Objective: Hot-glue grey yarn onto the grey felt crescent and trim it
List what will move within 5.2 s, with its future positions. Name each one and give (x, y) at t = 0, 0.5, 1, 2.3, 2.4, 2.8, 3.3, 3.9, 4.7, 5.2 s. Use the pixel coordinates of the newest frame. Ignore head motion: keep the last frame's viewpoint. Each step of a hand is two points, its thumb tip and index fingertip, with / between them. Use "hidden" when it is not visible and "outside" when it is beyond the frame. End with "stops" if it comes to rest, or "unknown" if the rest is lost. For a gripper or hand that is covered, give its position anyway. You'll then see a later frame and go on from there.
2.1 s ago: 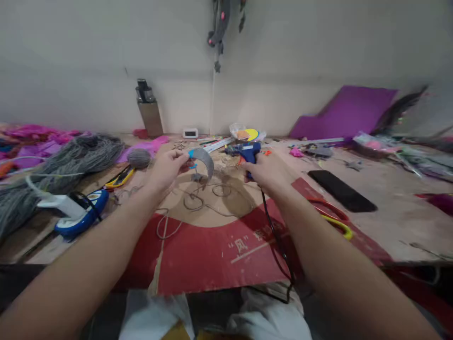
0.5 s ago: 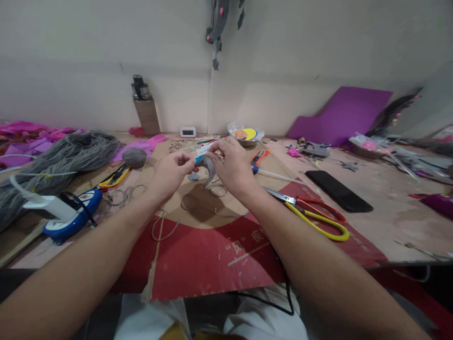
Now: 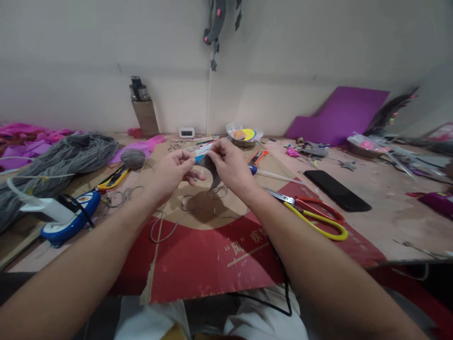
grey crescent with blue tip: (211, 167) (208, 164) (201, 161) (198, 163) (197, 163) (197, 163) (200, 166) (200, 166) (199, 165) (192, 157)
grey yarn strand: (216, 192) (216, 192) (216, 192) (205, 191) (204, 191) (204, 191) (205, 192) (206, 191) (205, 190) (188, 199)
left hand: (200, 158)/(195, 161) (202, 158)/(199, 158) (196, 155)/(192, 152) (195, 155)/(193, 156) (195, 155)/(193, 157) (193, 155)/(192, 158) (196, 154)/(190, 155) (197, 153)/(196, 152) (195, 152)/(194, 153) (192, 150)/(189, 148)
right hand: (210, 152)/(211, 155) (211, 149)/(214, 153) (207, 153)/(208, 157) (202, 157)/(197, 158) (202, 157)/(198, 158) (199, 157)/(194, 156) (201, 156)/(196, 157) (198, 157)/(200, 156) (197, 153)/(202, 159) (194, 168)/(187, 160)

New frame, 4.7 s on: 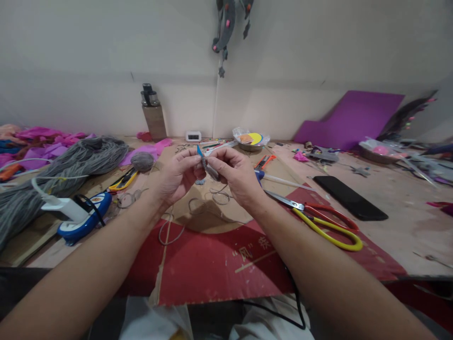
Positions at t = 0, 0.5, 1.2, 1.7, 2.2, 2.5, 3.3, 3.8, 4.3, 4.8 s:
grey crescent with blue tip: (209, 168) (202, 161) (208, 166) (204, 172) (205, 176) (201, 173) (216, 162) (217, 160) (215, 158) (202, 159)
grey yarn strand: (215, 194) (197, 202) (217, 196) (212, 197) (215, 199) (216, 196) (221, 190) (223, 187) (201, 185) (213, 198)
left hand: (204, 156)/(203, 157) (202, 153)/(198, 152) (200, 156)/(198, 150) (195, 155)/(198, 154) (202, 156)/(200, 164) (195, 154)/(196, 157) (213, 172)/(208, 174) (215, 172)/(208, 172) (210, 165)/(205, 166) (208, 160)/(210, 152)
right hand: (207, 157)/(212, 163) (203, 171)/(197, 163) (211, 157)/(210, 159) (208, 161)/(210, 164) (210, 160)/(219, 166) (213, 150)/(209, 162) (221, 152)/(224, 153) (241, 134)/(227, 156) (216, 162)/(215, 154) (208, 165)/(202, 156)

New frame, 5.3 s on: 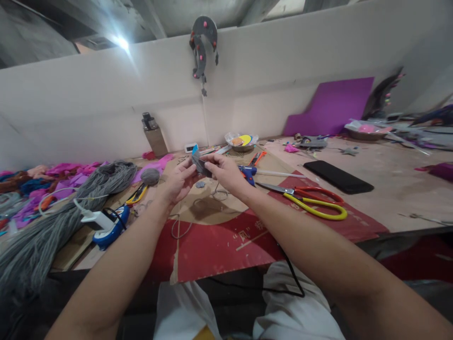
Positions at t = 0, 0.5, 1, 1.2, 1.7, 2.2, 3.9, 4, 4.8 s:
grey crescent with blue tip: (200, 166) (201, 169) (200, 170) (200, 170) (200, 169) (199, 173) (187, 168) (188, 167) (181, 173)
blue hot glue gun: (248, 171) (248, 171) (248, 171) (248, 171) (248, 171) (248, 171) (248, 171) (248, 171) (234, 163)
grey yarn strand: (214, 192) (215, 192) (215, 191) (215, 191) (215, 191) (215, 190) (199, 203) (198, 204) (203, 197)
left hand: (199, 164)/(203, 157) (198, 164)/(203, 161) (196, 165)/(201, 163) (196, 165)/(200, 164) (194, 161)/(202, 162) (198, 165)/(202, 161) (198, 164)/(194, 157) (195, 162)/(190, 156) (181, 156)/(177, 153)
right hand: (205, 164)/(199, 160) (208, 161)/(202, 160) (212, 152)/(207, 159) (210, 156)/(206, 161) (206, 158)/(204, 166) (201, 167)/(202, 167) (191, 178)/(184, 173) (186, 188)/(179, 175) unknown

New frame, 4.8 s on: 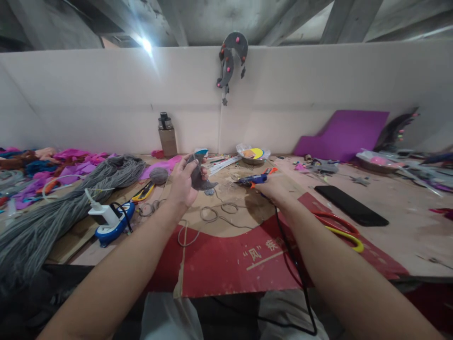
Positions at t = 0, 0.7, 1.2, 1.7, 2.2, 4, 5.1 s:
blue hot glue gun: (255, 173) (241, 163) (237, 167) (237, 168) (238, 169) (255, 188) (255, 188)
left hand: (201, 160)/(196, 156) (201, 165)/(197, 164) (206, 167)/(202, 165) (209, 167)/(204, 165) (208, 167)/(204, 165) (204, 166)/(203, 159) (208, 164)/(205, 159)

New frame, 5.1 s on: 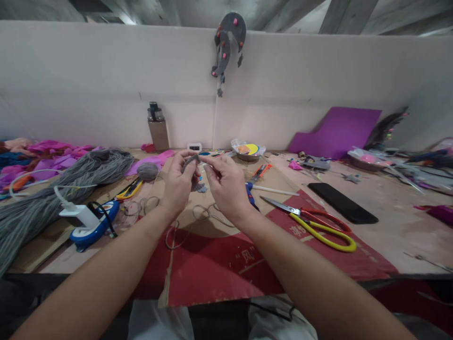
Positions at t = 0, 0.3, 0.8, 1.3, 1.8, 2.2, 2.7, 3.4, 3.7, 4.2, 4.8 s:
grey crescent with blue tip: (193, 171) (195, 174) (198, 179) (195, 179) (195, 181) (195, 183) (198, 184) (197, 184) (195, 180) stops
left hand: (198, 160)/(195, 155) (197, 159)/(196, 155) (197, 159)/(198, 156) (193, 156)/(195, 158) (197, 158)/(191, 160) (199, 158)/(194, 161) (204, 160)/(196, 164) stops
right hand: (206, 165)/(197, 157) (206, 168)/(195, 158) (208, 170)/(198, 159) (207, 173)/(195, 162) (207, 174)/(196, 165) (210, 165)/(214, 164) (209, 163)/(211, 166) (209, 166)/(210, 167) (212, 166)/(215, 162) (210, 169)/(201, 164) (208, 172)/(198, 168)

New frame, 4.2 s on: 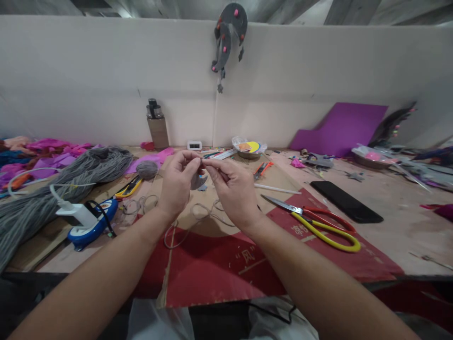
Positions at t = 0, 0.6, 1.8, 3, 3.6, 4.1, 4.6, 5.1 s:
grey crescent with blue tip: (197, 177) (195, 177) (196, 182) (197, 186) (194, 183) (188, 177) (183, 174) (182, 175)
blue hot glue gun: (250, 185) (250, 185) (250, 185) (250, 185) (250, 185) (250, 185) (241, 184) (236, 163)
left hand: (200, 158)/(199, 159) (196, 157)/(197, 161) (200, 159)/(196, 160) (204, 159)/(201, 164) (200, 158)/(197, 163) (192, 154)/(188, 158) (184, 152)/(182, 156) (181, 154)/(180, 157)
right hand: (209, 167)/(199, 162) (207, 171)/(196, 166) (209, 171)/(197, 166) (212, 161)/(210, 167) (211, 163)/(212, 171) (202, 176)/(204, 188) (239, 186)/(244, 189) (236, 177)/(237, 175)

